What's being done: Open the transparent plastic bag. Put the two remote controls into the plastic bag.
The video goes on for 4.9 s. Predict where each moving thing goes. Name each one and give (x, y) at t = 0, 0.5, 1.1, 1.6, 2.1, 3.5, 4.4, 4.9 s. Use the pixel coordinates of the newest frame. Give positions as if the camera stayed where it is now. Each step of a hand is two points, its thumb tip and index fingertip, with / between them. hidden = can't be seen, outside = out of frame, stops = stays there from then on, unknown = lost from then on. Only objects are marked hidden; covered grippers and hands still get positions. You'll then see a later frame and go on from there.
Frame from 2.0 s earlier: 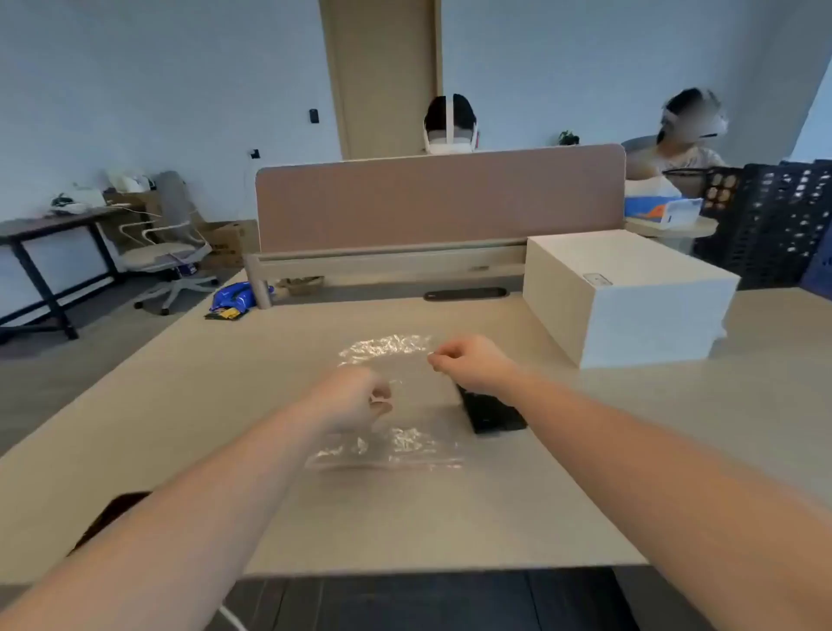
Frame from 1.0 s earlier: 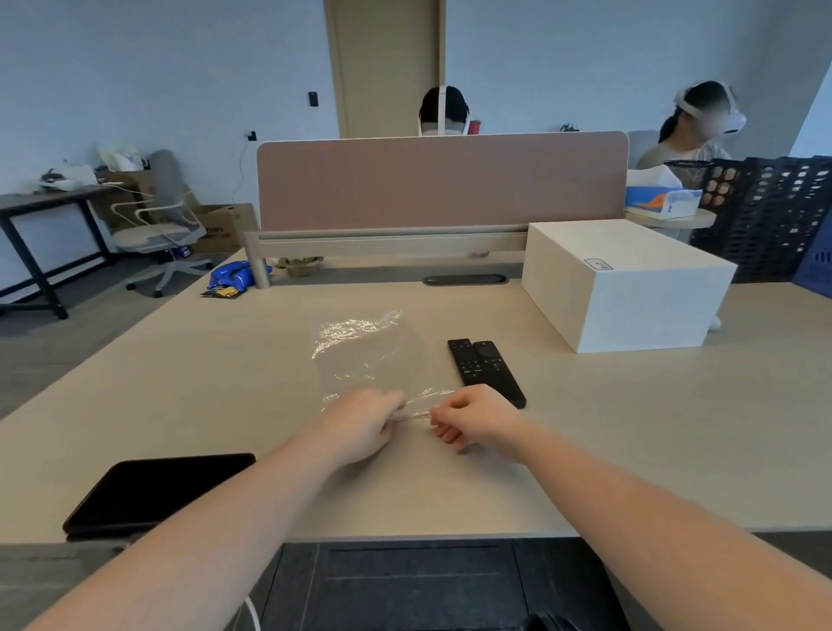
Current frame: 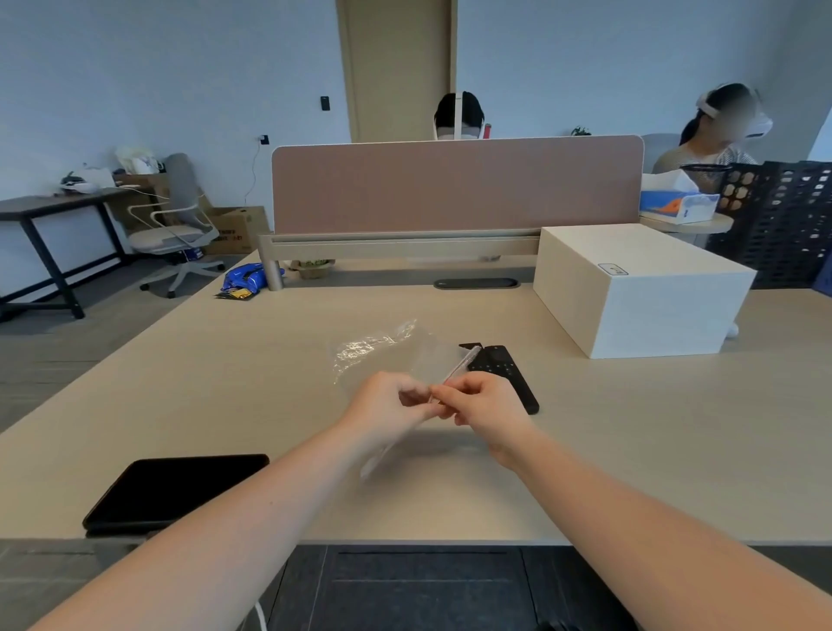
transparent plastic zip bag: (394, 375) (390, 380) (393, 374) (417, 372) (421, 362) (415, 362) (407, 352) (396, 348)
black square-ended remote control: (472, 355) (472, 355) (472, 355) (472, 355) (472, 355) (458, 321) (416, 375) (384, 360)
left hand: (449, 406)/(442, 408) (431, 399)/(434, 414) (427, 390)/(423, 410) (370, 361)/(381, 355) (384, 378)/(406, 339) (393, 371)/(388, 376) (406, 374)/(407, 382) (390, 384)/(390, 391)
right hand: (432, 389)/(435, 400) (434, 393)/(442, 408) (436, 395)/(452, 409) (487, 402)/(492, 410) (476, 392)/(476, 410) (485, 351)/(480, 334) (407, 401)/(443, 400) (409, 395)/(400, 393)

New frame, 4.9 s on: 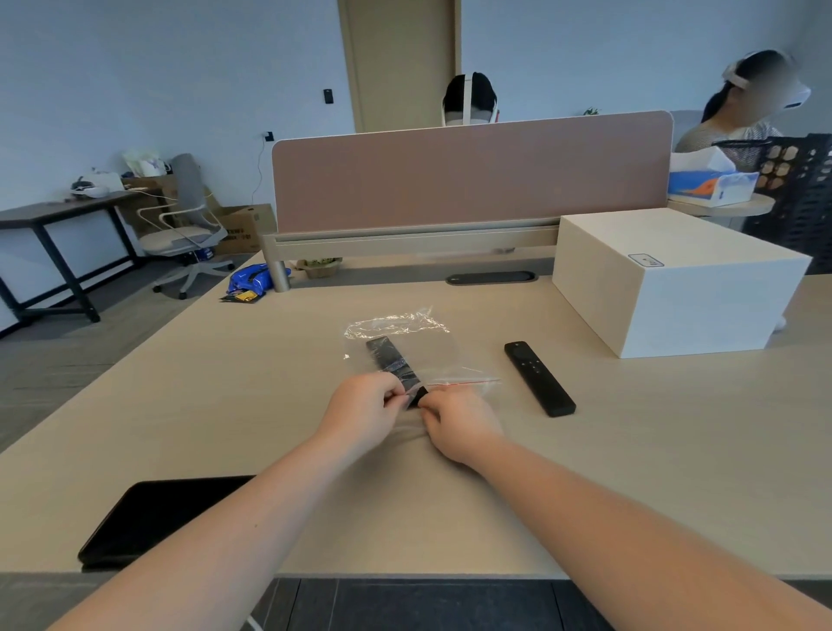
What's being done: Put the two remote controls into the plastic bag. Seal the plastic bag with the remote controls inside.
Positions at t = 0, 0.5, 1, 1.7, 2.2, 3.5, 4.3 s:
black rounded remote control: (539, 379) (539, 379) (537, 373) (491, 406) (446, 382) (412, 361) (412, 361)
left hand: (404, 394)/(404, 401) (402, 390)/(403, 404) (412, 380)/(409, 390) (406, 366)/(409, 374) (413, 374)/(413, 379) (394, 405)/(396, 406) (372, 397)/(371, 405)
right hand: (425, 404)/(415, 401) (460, 403)/(440, 401) (535, 395)/(549, 379) (513, 429)/(503, 406) (447, 391)/(454, 378) (444, 396)/(449, 368) (414, 388)/(417, 395)

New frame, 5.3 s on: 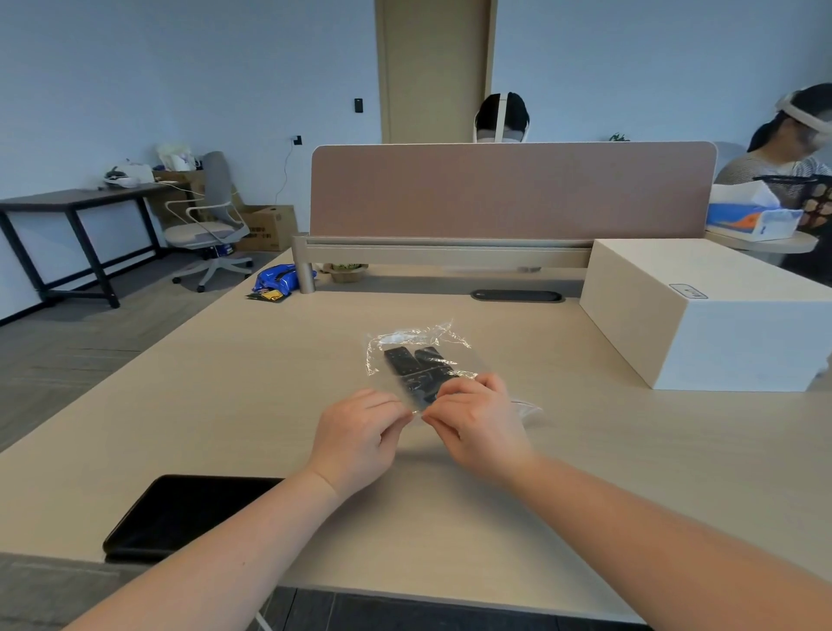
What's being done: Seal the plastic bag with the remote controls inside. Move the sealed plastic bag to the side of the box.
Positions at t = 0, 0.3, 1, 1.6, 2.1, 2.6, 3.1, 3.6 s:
transparent plastic zip bag: (429, 372) (430, 372) (428, 376) (434, 383) (438, 386) (442, 399) (443, 400) (490, 376)
black square-ended remote control: (410, 376) (410, 376) (410, 376) (410, 376) (410, 376) (410, 376) (420, 380) (475, 359)
black rounded remote control: (438, 370) (438, 370) (438, 370) (438, 370) (438, 370) (438, 370) (452, 379) (504, 357)
left hand: (406, 410)/(406, 422) (402, 409)/(401, 417) (394, 423)/(394, 435) (390, 434)/(386, 447) (388, 438)/(386, 452) (421, 457)/(375, 457) (451, 456)/(408, 377) (500, 414)/(461, 351)
right hand: (429, 409)/(426, 423) (422, 409)/(423, 419) (464, 416)/(466, 428) (532, 430)/(524, 438) (567, 460)/(557, 448) (553, 437)/(533, 436) (492, 376)/(503, 366) (541, 366)/(536, 338)

